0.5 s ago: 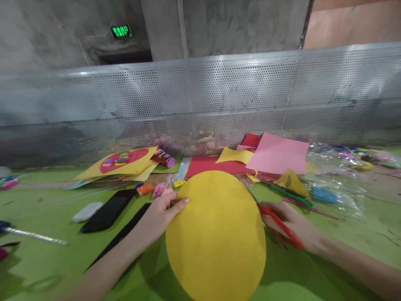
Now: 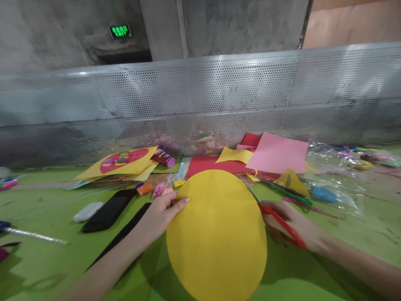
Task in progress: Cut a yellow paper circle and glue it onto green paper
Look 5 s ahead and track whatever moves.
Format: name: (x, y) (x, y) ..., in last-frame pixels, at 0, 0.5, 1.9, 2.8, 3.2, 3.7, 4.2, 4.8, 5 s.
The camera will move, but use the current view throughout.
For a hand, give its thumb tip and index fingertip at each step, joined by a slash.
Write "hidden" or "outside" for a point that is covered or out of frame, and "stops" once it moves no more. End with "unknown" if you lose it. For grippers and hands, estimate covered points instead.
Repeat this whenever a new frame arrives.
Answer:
yellow paper circle: (217, 235) (217, 235) (214, 236) (213, 237) (210, 236) (208, 236) (208, 235) (199, 243) (197, 252)
left hand: (190, 198)/(191, 206) (190, 198)/(190, 206) (189, 197)/(190, 202) (189, 198)/(188, 207) (188, 196)/(189, 202) (186, 195)/(191, 195) (186, 196)/(190, 196) (186, 197)/(185, 194) (188, 200)/(186, 206)

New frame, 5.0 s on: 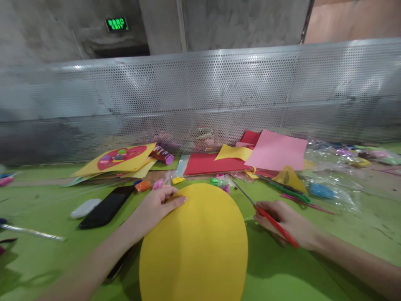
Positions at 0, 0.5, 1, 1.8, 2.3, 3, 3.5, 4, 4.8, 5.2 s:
yellow paper circle: (195, 247) (198, 242) (199, 238) stops
left hand: (186, 197)/(184, 202) (185, 193)/(186, 195) (183, 189)/(184, 191) (184, 188)/(184, 190) (184, 188)/(185, 192) (185, 189)/(185, 193) (185, 188)/(186, 191) (184, 189)/(185, 190) (184, 189)/(185, 188) (185, 189)/(184, 192)
right hand: (252, 218)/(265, 226) (251, 225)/(265, 233) (249, 223)/(257, 232) (251, 220)/(258, 231) (249, 219)/(261, 232) (250, 220)/(256, 231) (250, 219)/(255, 231) (250, 221)/(256, 230) (252, 222)/(257, 229) (249, 223)/(262, 233)

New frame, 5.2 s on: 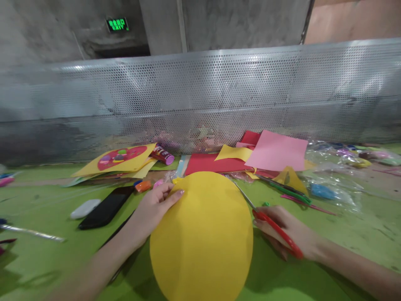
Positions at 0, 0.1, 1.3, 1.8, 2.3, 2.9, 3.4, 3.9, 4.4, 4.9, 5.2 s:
yellow paper circle: (202, 238) (202, 238) (201, 238) (200, 240) (199, 247) stops
left hand: (185, 190)/(184, 192) (185, 190)/(184, 193) (184, 190)/(185, 188) (185, 191)/(185, 193) (189, 196)/(187, 202) (188, 196)/(189, 200) (188, 195)/(188, 198) (187, 195)/(187, 199) (189, 197)/(187, 204) stops

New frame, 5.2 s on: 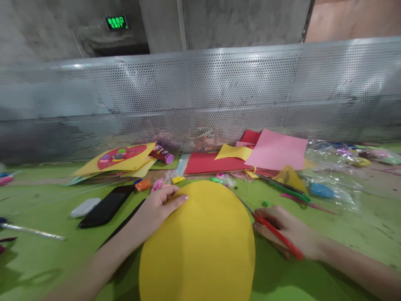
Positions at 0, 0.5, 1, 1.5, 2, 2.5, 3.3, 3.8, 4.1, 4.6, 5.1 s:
left hand: (189, 196)/(186, 202) (189, 197)/(186, 204) (190, 198)/(188, 204) (190, 198)/(188, 205) (189, 198)/(188, 203) (190, 198)/(188, 204) (189, 199)/(186, 206) (190, 198)/(187, 205) (189, 198)/(187, 204) (190, 200)/(185, 208) (194, 205)/(184, 215)

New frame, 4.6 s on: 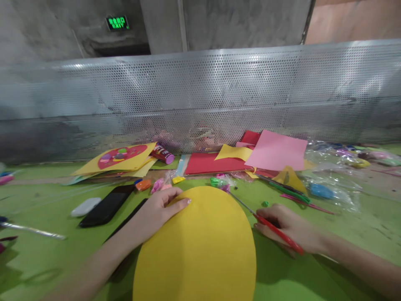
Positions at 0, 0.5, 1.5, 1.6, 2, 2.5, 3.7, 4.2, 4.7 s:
left hand: (191, 199)/(186, 208) (194, 205)/(185, 215) (194, 203)/(185, 213) (194, 203)/(186, 213) (194, 203)/(185, 214) (194, 203)/(184, 213) (193, 204)/(185, 212) (195, 206)/(184, 215) (195, 206)/(185, 216)
right hand: (255, 225)/(273, 234) (256, 228)/(273, 237) (255, 228)/(270, 239) (255, 227)/(269, 238) (255, 227)/(269, 240) (256, 227)/(263, 234) (256, 226)/(273, 236) (257, 230)/(269, 239) (256, 231)/(271, 242)

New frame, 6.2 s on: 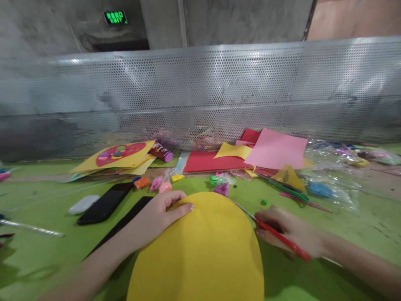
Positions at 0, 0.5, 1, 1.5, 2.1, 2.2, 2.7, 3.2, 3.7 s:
yellow paper circle: (197, 253) (197, 253) (195, 253) (195, 253) (191, 254) (192, 254) (195, 256) (196, 255) (212, 239)
red-handled scissors: (265, 226) (264, 225) (265, 227) (264, 226) (263, 228) (263, 227) (265, 231) (264, 230) (269, 204)
left hand: (194, 205)/(183, 215) (195, 204)/(184, 214) (195, 205)/(184, 214) (194, 205)/(185, 214) (193, 205)/(184, 213) (193, 205)/(184, 214) (197, 211)/(186, 220) (197, 209)/(188, 218) (188, 194)/(189, 197)
right hand: (255, 230)/(266, 239) (254, 228)/(272, 239) (255, 229)/(271, 238) (254, 228)/(273, 239) (255, 229)/(273, 237) (255, 229)/(274, 237) (255, 235)/(275, 240) (254, 231)/(274, 240) (256, 209)/(269, 221)

